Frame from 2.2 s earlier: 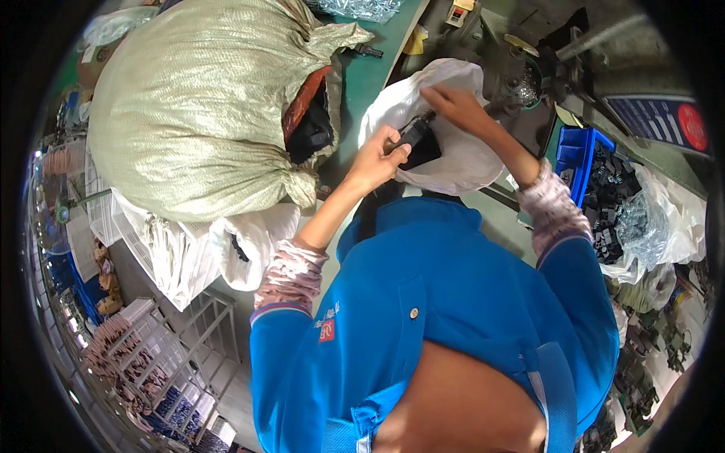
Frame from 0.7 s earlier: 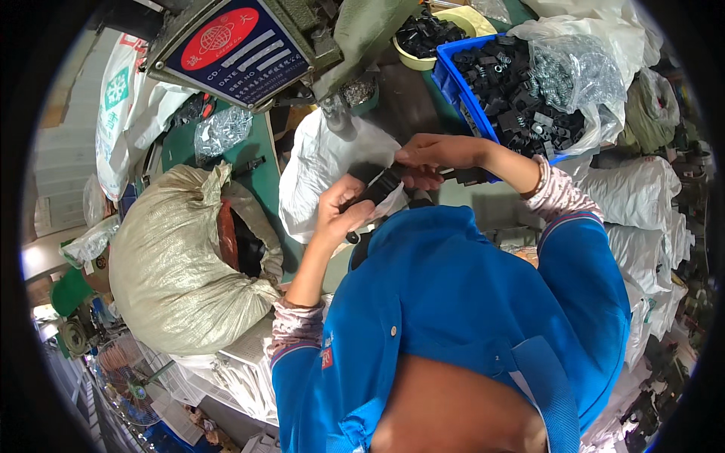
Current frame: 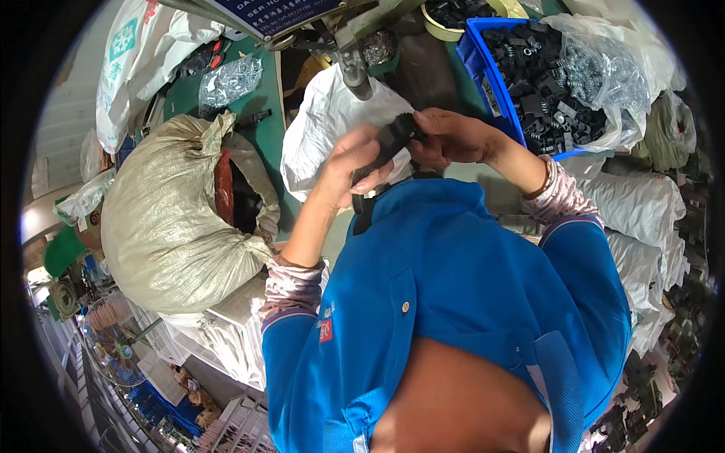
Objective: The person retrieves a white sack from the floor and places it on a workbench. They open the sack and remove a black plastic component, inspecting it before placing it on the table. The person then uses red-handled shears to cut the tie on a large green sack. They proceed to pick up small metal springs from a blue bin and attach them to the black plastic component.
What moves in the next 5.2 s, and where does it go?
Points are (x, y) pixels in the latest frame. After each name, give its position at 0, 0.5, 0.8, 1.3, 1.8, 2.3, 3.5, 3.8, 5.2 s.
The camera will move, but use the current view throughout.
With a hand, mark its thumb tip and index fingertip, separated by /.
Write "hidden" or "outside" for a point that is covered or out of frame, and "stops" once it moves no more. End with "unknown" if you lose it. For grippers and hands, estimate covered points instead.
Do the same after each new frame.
black strap with plastic buckle: (389, 144) (382, 153) (384, 143) (379, 129) (376, 139) (361, 118) hidden hidden hidden
left hand: (372, 149)/(384, 146) (378, 160)/(371, 162) (378, 149)/(371, 151) (379, 136)/(368, 142) (372, 151)/(360, 152) (350, 147)/(354, 132) (335, 170)/(330, 164) (337, 118)/(342, 111) (341, 108)/(345, 107)
right hand: (418, 108)/(423, 150) (401, 142)/(424, 151) (398, 131)/(417, 135) (393, 122)/(411, 116) (402, 117)/(411, 132) (451, 49)/(437, 43) outside outside (384, 114)/(387, 119)

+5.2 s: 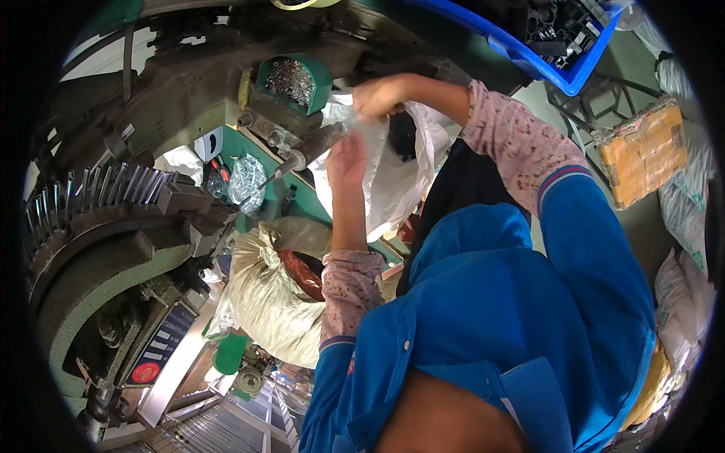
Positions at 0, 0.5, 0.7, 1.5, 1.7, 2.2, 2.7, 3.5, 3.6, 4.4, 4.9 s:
small metal wrench: (351, 120) (349, 123) (362, 148) (331, 153) (338, 150) (357, 142) (351, 160) (349, 158) (345, 157) (378, 112) (369, 138)
left hand: (337, 138)/(339, 132) (335, 135)/(335, 129) (329, 136)/(330, 131) (299, 163)/(297, 158) (288, 166)/(290, 160) (313, 152)/(318, 144) (331, 144)/(332, 125) (334, 137)/(338, 124) (334, 133)/(339, 122) (350, 127)/(353, 118) (350, 129)/(351, 117)
right hand: (370, 121)/(378, 121) (361, 119)/(371, 119) (361, 148)/(366, 150) (326, 152)/(328, 159) (314, 142)/(314, 148) (356, 155)/(358, 158) (359, 168)/(361, 179) (352, 164)/(354, 173) (346, 163)/(347, 171) (396, 117)/(404, 126) (374, 138)/(379, 140)

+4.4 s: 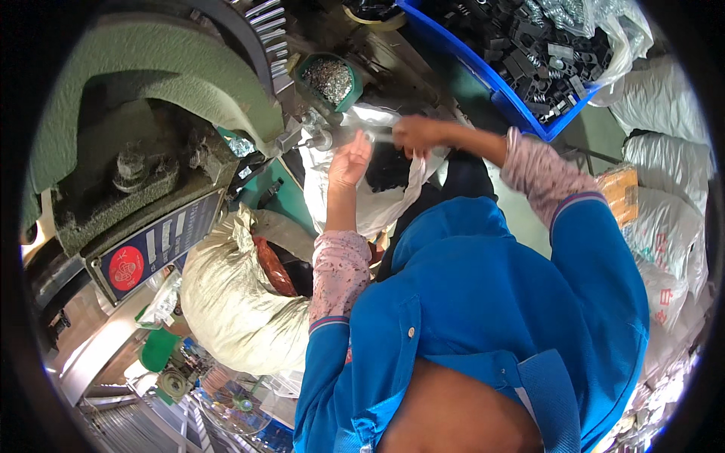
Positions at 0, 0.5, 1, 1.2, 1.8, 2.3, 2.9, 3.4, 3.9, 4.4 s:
small metal wrench: (385, 131) (368, 153) (369, 133) (357, 113) (355, 114) (387, 118) (361, 150) (367, 144) (383, 144) outside
right hand: (400, 139)/(403, 149) (373, 154)/(376, 157) (372, 140)/(378, 136) (369, 123)/(376, 112) (372, 119)/(385, 112) (394, 126)/(404, 135) (361, 157)/(361, 166) (365, 150)/(374, 155) (399, 154)/(396, 151) outside

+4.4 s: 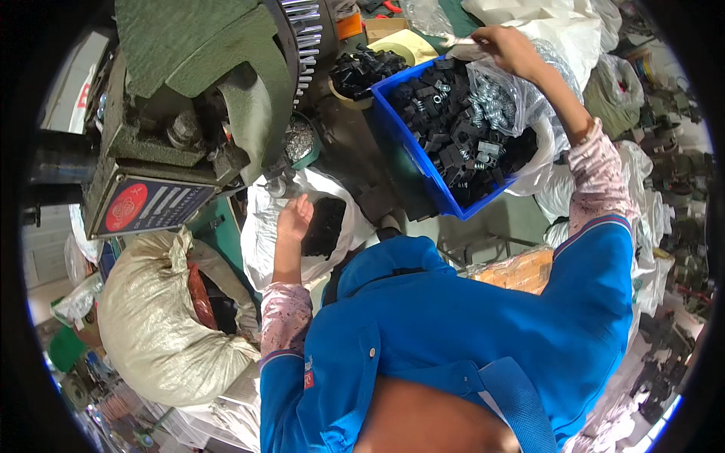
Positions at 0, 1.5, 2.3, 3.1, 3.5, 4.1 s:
black strap with plastic buckle: hidden hidden hidden (218, 313) (334, 212) (457, 123)
left hand: (294, 198)/(298, 196) (243, 233)/(244, 227) (227, 298)/(217, 282) (210, 310)/(202, 285) (358, 222)/(351, 196) (456, 128)/(459, 113)
right hand: (484, 42)/(475, 32) (311, 136)/(305, 127) (297, 150)/(294, 152) (275, 188)/(274, 181) (473, 168)/(473, 161) (468, 167)/(464, 153)

